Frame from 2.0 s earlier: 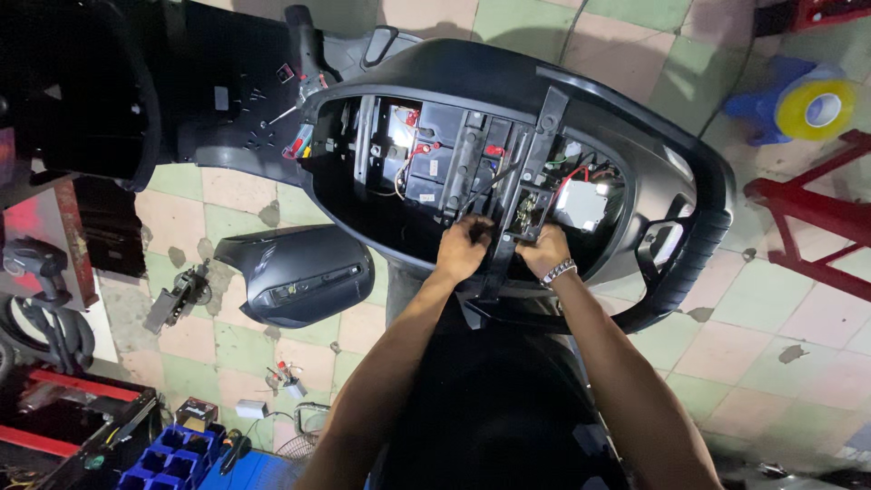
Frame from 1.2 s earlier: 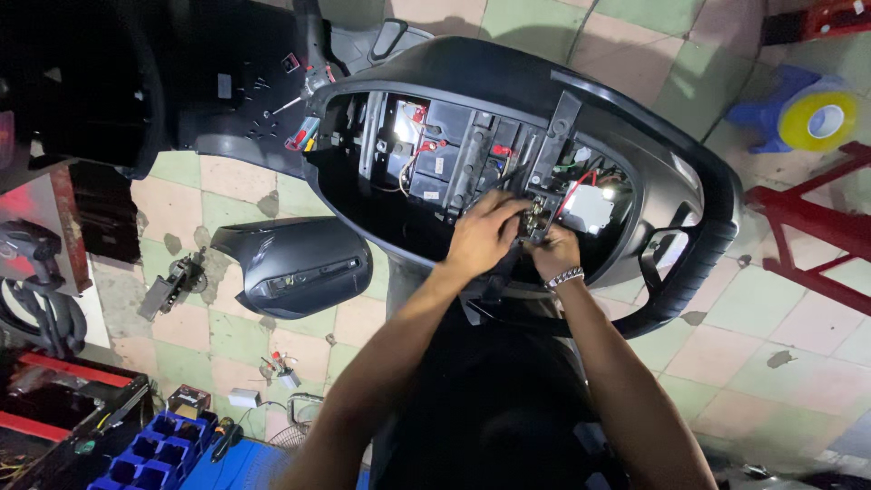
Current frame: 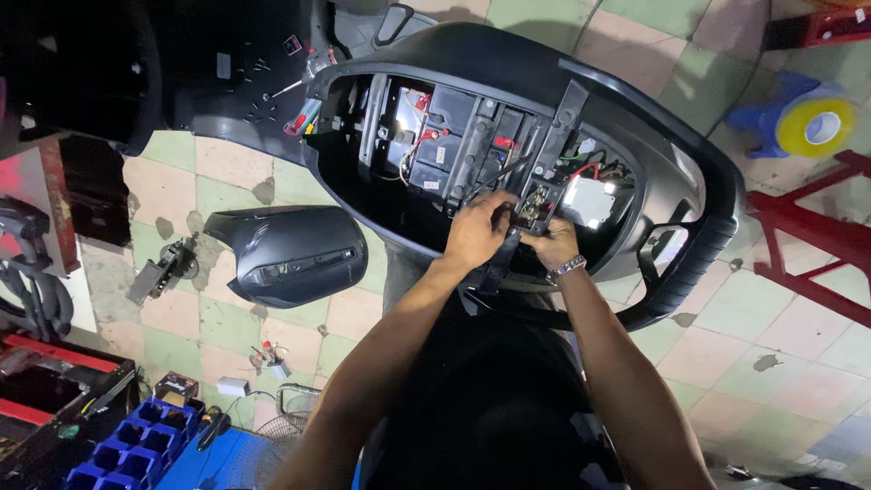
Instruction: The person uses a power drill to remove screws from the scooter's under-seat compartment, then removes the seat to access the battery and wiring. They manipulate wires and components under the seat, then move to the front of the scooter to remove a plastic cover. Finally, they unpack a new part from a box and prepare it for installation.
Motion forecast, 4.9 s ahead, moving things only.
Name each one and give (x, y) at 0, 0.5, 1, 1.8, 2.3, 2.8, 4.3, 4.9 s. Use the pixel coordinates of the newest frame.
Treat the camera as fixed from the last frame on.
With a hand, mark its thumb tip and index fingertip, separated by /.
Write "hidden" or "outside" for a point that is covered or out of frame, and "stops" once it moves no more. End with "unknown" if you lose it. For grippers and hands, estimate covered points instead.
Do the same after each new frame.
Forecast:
black control cable: (505, 173) (522, 163) (515, 167) (504, 183) (497, 180) (484, 187) hidden hidden
left hand: (506, 215)/(513, 200) (512, 210)/(510, 206) (498, 217)/(514, 208) (483, 216)/(491, 207) (485, 219)/(492, 214) (477, 233)/(477, 222) (30, 206)/(38, 194) outside
right hand: (518, 235)/(521, 218) (518, 235)/(519, 228) (514, 231)/(515, 220) (517, 230)/(515, 219) (516, 231)/(509, 227) (517, 240)/(518, 240) (86, 214)/(96, 200) outside

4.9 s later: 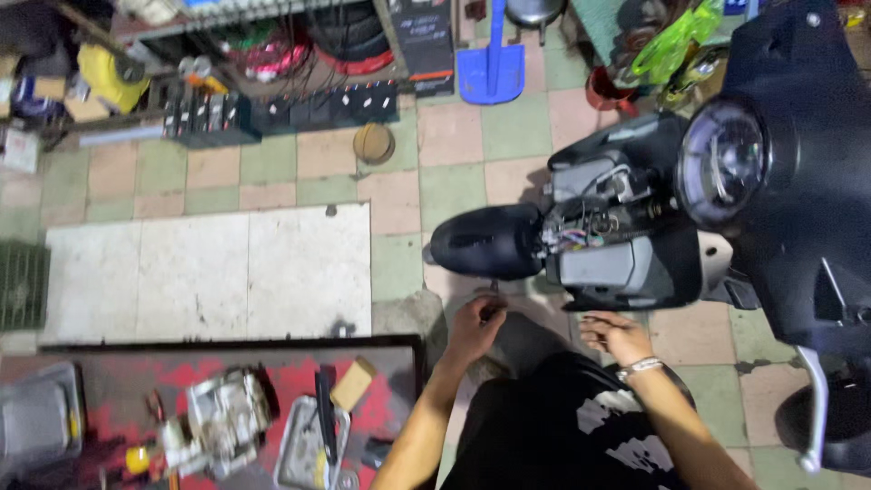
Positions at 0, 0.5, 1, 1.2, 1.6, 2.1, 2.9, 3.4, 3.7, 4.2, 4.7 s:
left hand: (503, 311)/(501, 303) (456, 217)/(456, 218) (507, 274)/(511, 277) (556, 379)/(559, 384) (586, 462)/(586, 462) outside outside outside outside outside (558, 310)/(562, 305)
right hand: (594, 325)/(586, 314) (507, 234)/(506, 223) (522, 304)/(527, 303) (559, 393)/(561, 391) (550, 481)/(551, 477) outside outside outside outside outside (574, 340)/(574, 331)

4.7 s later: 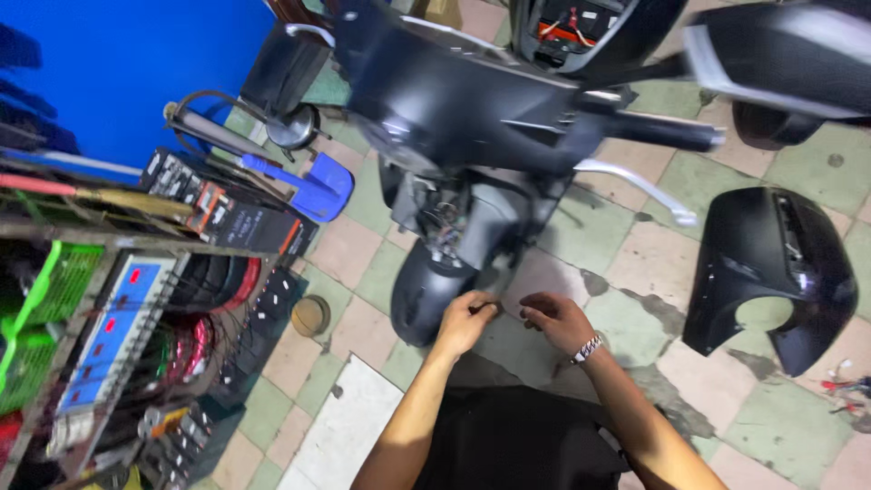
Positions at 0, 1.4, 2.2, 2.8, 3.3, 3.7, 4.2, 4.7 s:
black control cable: hidden hidden hidden hidden (420, 205) (414, 251) (403, 271) (414, 245)
left hand: (492, 308)/(492, 300) (417, 175)/(426, 165) (416, 181)/(426, 167) (419, 177)/(423, 170) (391, 192)/(391, 186) (363, 250)/(366, 248) (387, 243)/(404, 240) (406, 239)/(416, 233)
right hand: (528, 310)/(522, 303) (394, 183)/(413, 181) (404, 183)/(408, 186) (409, 183)/(418, 191) (407, 212)/(414, 213) (401, 260)/(405, 267) (424, 269)/(431, 267) (419, 246)/(416, 237)

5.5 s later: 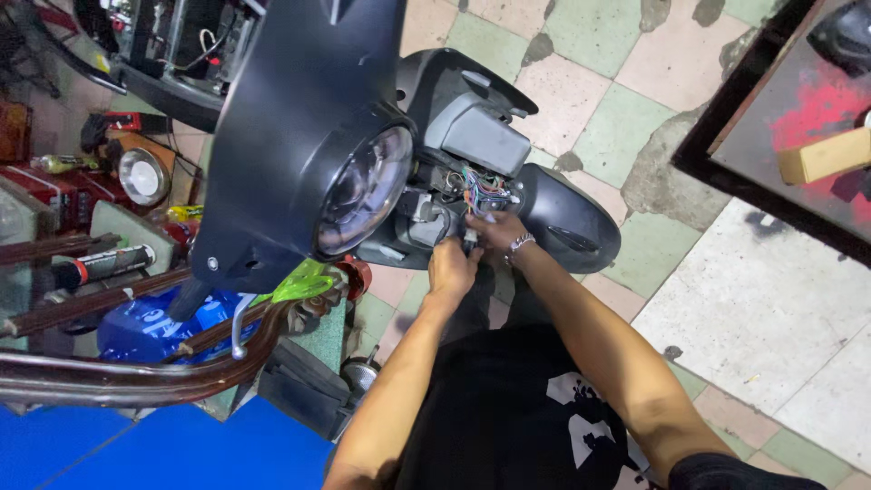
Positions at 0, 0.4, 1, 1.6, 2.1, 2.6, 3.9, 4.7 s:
black control cable: (475, 234) (481, 223) (489, 225) (491, 217) (510, 222) (468, 288) stops
left hand: (480, 250)/(462, 247) (477, 256)/(463, 241) (487, 226)/(493, 240) (481, 214)/(475, 225) (508, 259)/(501, 255) (355, 211)/(359, 207) (379, 194)/(390, 191) (400, 201)/(413, 199)
right hand: (471, 219)/(472, 225) (479, 215)/(478, 219) (487, 210)/(480, 220) (488, 204)/(481, 207) (506, 192)/(510, 188) (422, 214)/(418, 214) (386, 271)/(412, 261) (401, 203)/(405, 202)

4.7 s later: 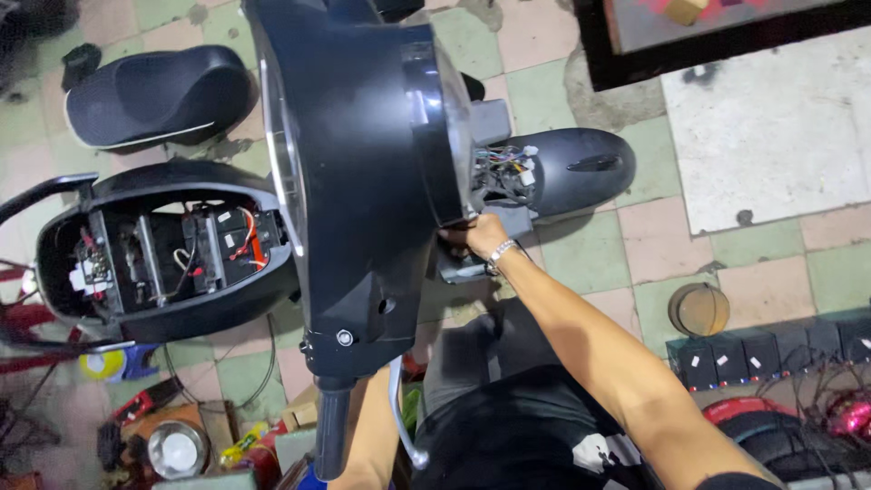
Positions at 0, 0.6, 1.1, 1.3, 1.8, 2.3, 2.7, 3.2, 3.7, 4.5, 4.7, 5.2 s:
left hand: (447, 218)/(454, 212) (401, 231)/(409, 223) (366, 232)/(362, 231) (370, 226)/(365, 222) (386, 288)/(394, 291) (532, 321)/(539, 318) (630, 259)/(639, 261) (760, 68)/(769, 72) outside outside outside outside
right hand: (443, 235)/(445, 234) (506, 302)/(516, 288) (385, 313)/(393, 296) (377, 309)/(381, 295) (408, 316)/(409, 304) (568, 327)/(559, 315) (655, 265)/(644, 250) (793, 94)/(782, 90) outside outside outside outside

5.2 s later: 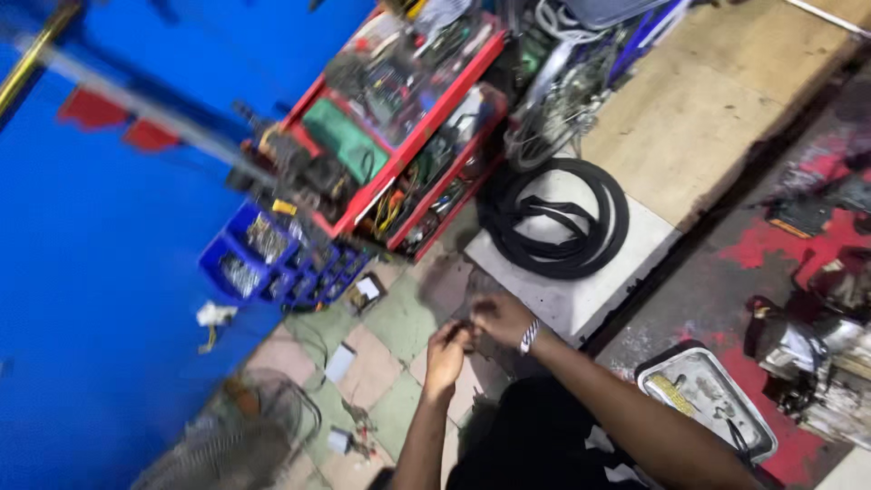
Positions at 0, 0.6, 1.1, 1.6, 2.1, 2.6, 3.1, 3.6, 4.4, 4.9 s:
metal T-handle socket wrench: hidden hidden (506, 3) (523, 33) (615, 382) outside outside outside outside outside
left hand: (465, 330)/(471, 324) (517, 48)/(518, 48) outside/(497, 1) (535, 5)/outside (561, 376)/(577, 375) outside outside outside outside outside
right hand: (474, 322)/(471, 312) (504, 95)/(512, 88) (496, 91)/(504, 91) (526, 110)/(530, 95) (605, 374)/(584, 353) outside outside outside outside outside

